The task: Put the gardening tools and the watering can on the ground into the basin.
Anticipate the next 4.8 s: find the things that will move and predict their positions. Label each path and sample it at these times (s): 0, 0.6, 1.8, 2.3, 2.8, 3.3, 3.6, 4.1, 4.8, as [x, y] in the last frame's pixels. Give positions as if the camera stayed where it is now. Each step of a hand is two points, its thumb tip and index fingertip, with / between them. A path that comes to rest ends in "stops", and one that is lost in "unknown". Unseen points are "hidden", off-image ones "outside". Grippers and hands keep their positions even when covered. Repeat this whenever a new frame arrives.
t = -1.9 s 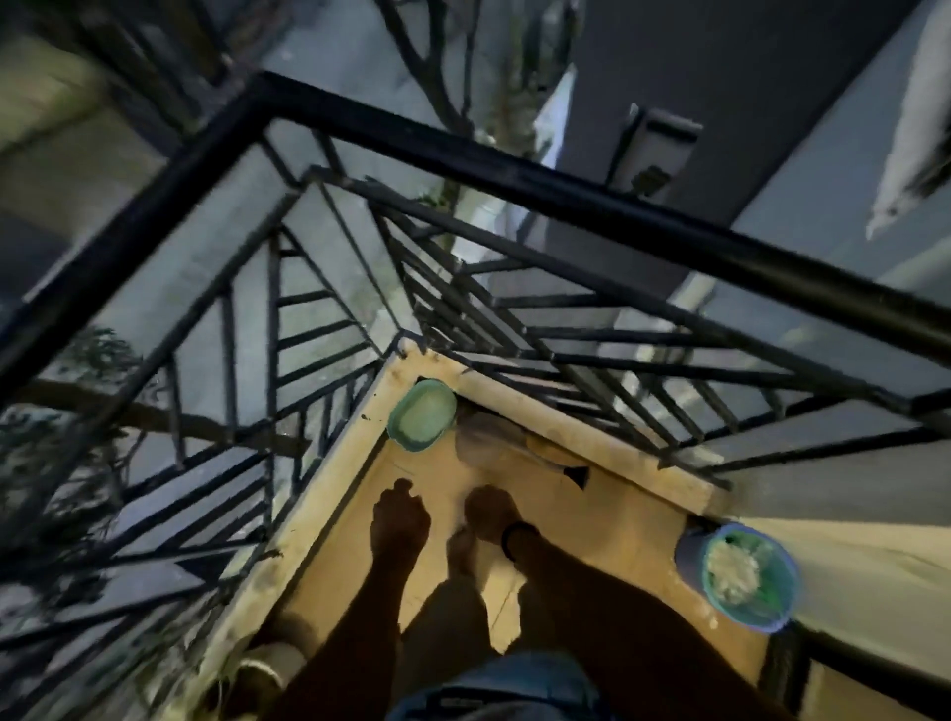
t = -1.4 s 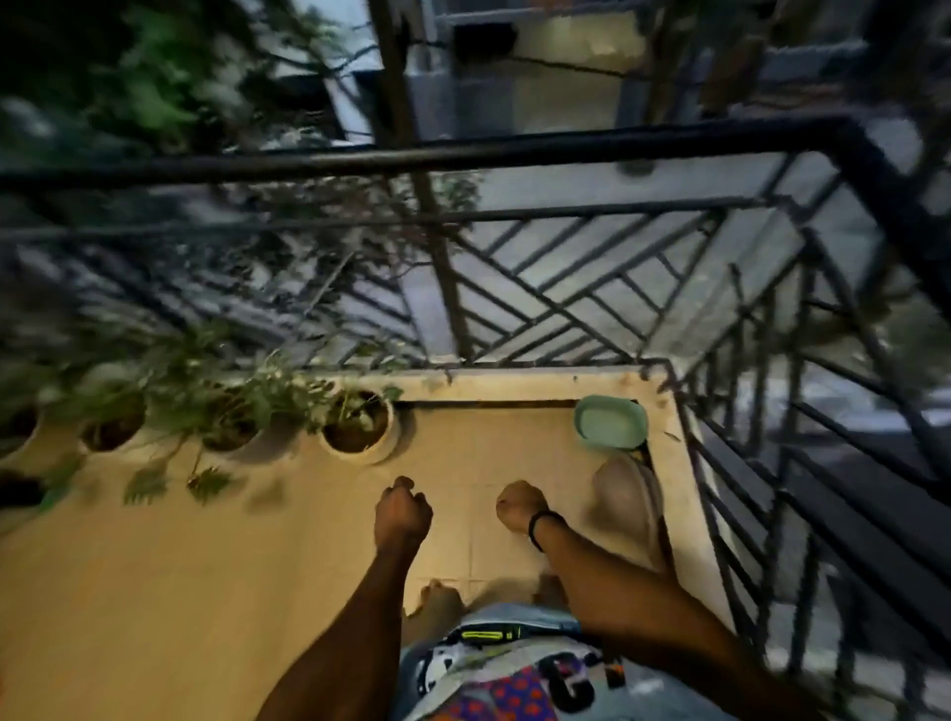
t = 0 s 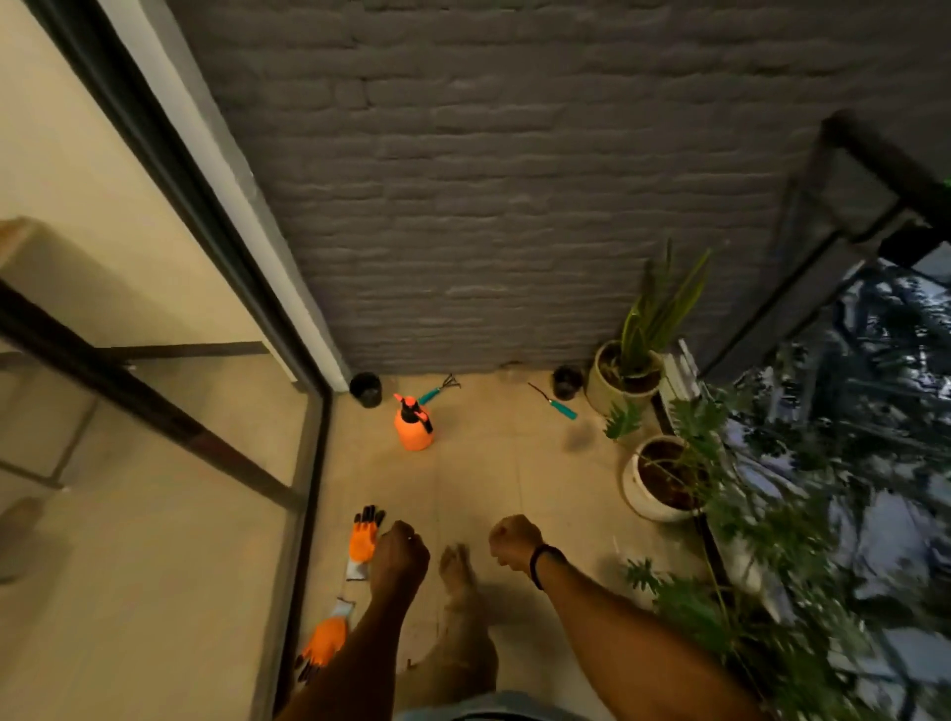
orange pump spray bottle: [415, 427] [415, 427] [392, 409] [384, 473] outside outside outside outside outside
left hand: [412, 541]/[414, 553] [376, 400]/[368, 391] [366, 398]/[373, 404] [376, 482]/[384, 487] outside outside outside unknown
right hand: [497, 539]/[493, 552] [451, 409]/[461, 410] [400, 382]/[402, 388] [386, 443]/[382, 449] [458, 713]/[450, 712] outside outside outside outside

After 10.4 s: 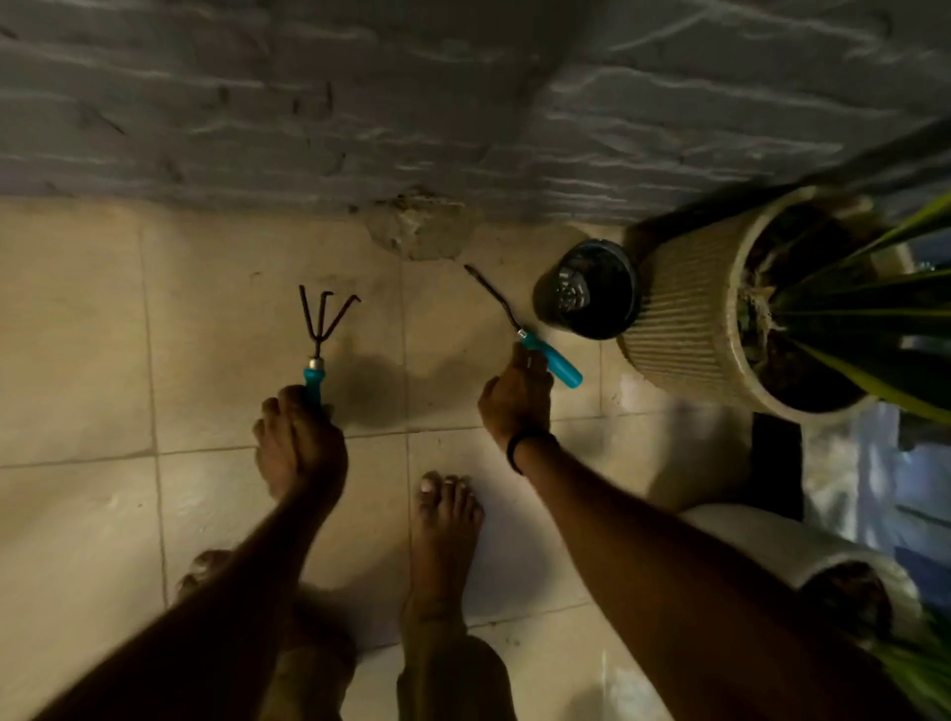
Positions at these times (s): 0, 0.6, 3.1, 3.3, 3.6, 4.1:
teal-handled three-prong hand rake: [315, 369] [290, 443] outside outside outside outside
teal-handled thin weeder: [528, 336] [483, 444] outside outside outside outside
left hand: [318, 406]/[303, 397] [296, 507]/[276, 489] unknown
right hand: [499, 382]/[516, 349] [462, 487]/[488, 477] unknown

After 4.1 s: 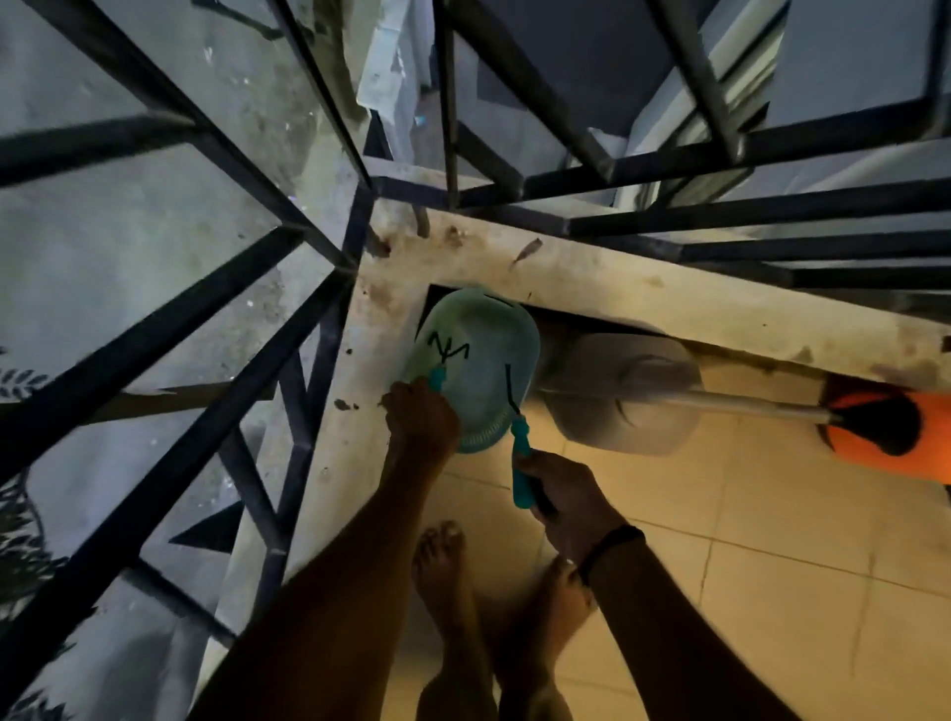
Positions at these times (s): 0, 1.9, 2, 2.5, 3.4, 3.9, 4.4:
teal-handled three-prong hand rake: [440, 369] [434, 391] stops
left hand: [433, 404]/[419, 394] outside/[748, 709] outside unknown
right hand: [515, 464]/[517, 464] outside outside unknown

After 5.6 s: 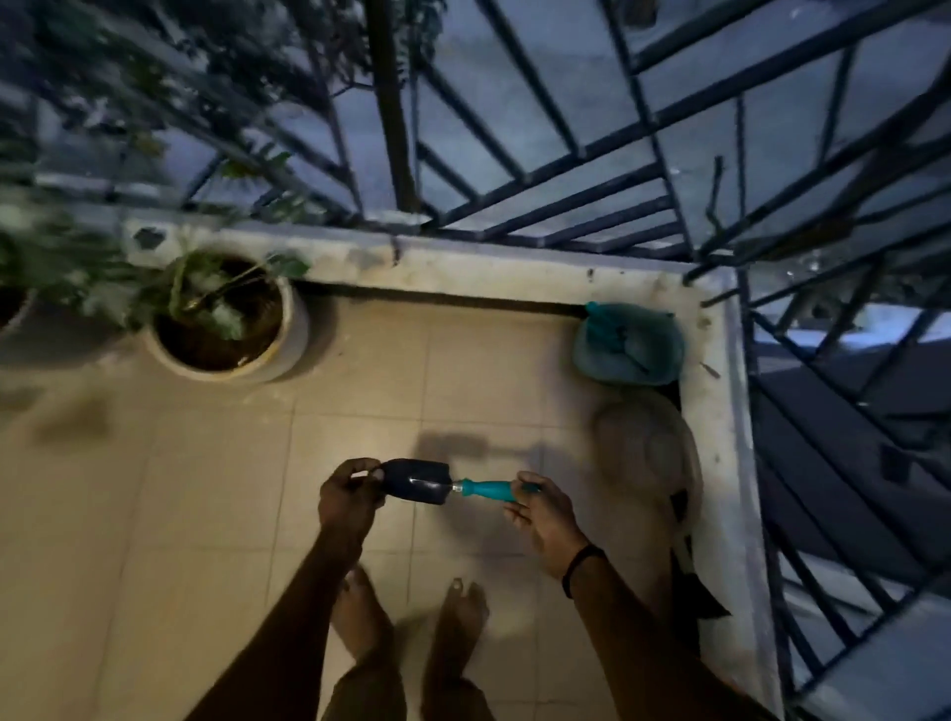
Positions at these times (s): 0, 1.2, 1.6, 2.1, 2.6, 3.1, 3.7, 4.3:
teal-handled black trowel: [453, 486] [620, 354] [618, 361] [622, 352] stops
left hand: [393, 471]/[391, 465] [599, 343]/[594, 338] unknown
right hand: [524, 482]/[525, 476] [619, 351]/[616, 358] [606, 362]/[605, 359] [640, 372]/[649, 363] [636, 382]/[633, 371] [680, 370]/[687, 369] [665, 443]/[675, 432] outside

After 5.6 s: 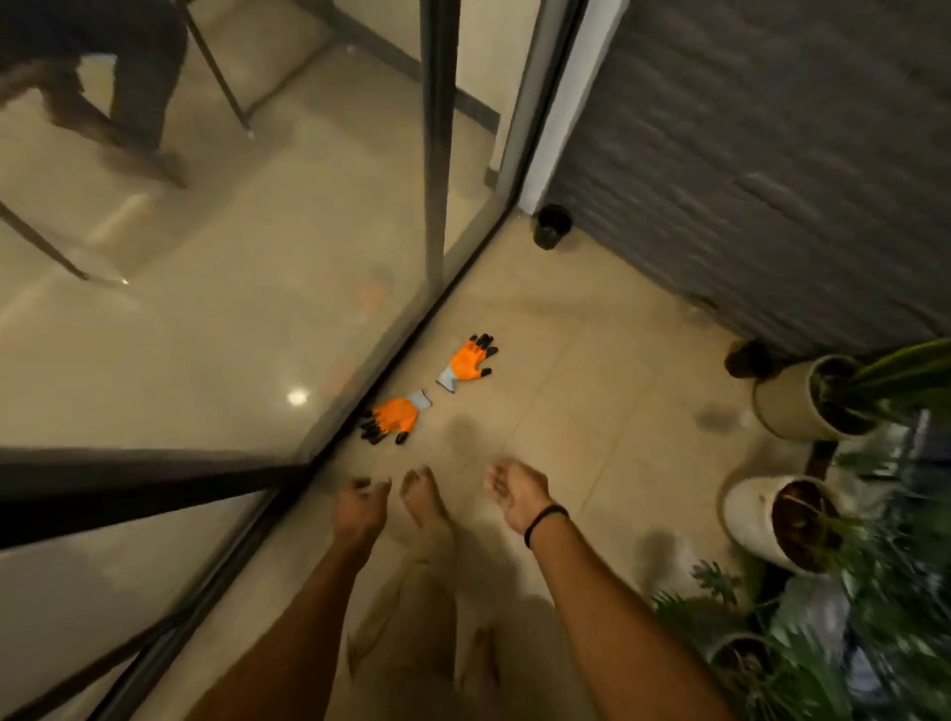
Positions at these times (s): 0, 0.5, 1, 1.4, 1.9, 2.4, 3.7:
orange gardening glove: [468, 361] [468, 361] [463, 386] [447, 402] [412, 511] outside outside
orange gardening glove: [395, 416] [395, 416] [393, 420] [367, 444] [304, 673] outside outside
left hand: [388, 470]/[382, 485] [407, 404]/[411, 426] [384, 396]/[368, 402] [362, 429]/[362, 436] [281, 694]/[283, 693] outside outside
right hand: [494, 463]/[494, 462] [472, 365]/[466, 384] [459, 385]/[460, 385] [451, 396]/[449, 391] [413, 532]/[405, 507] outside outside

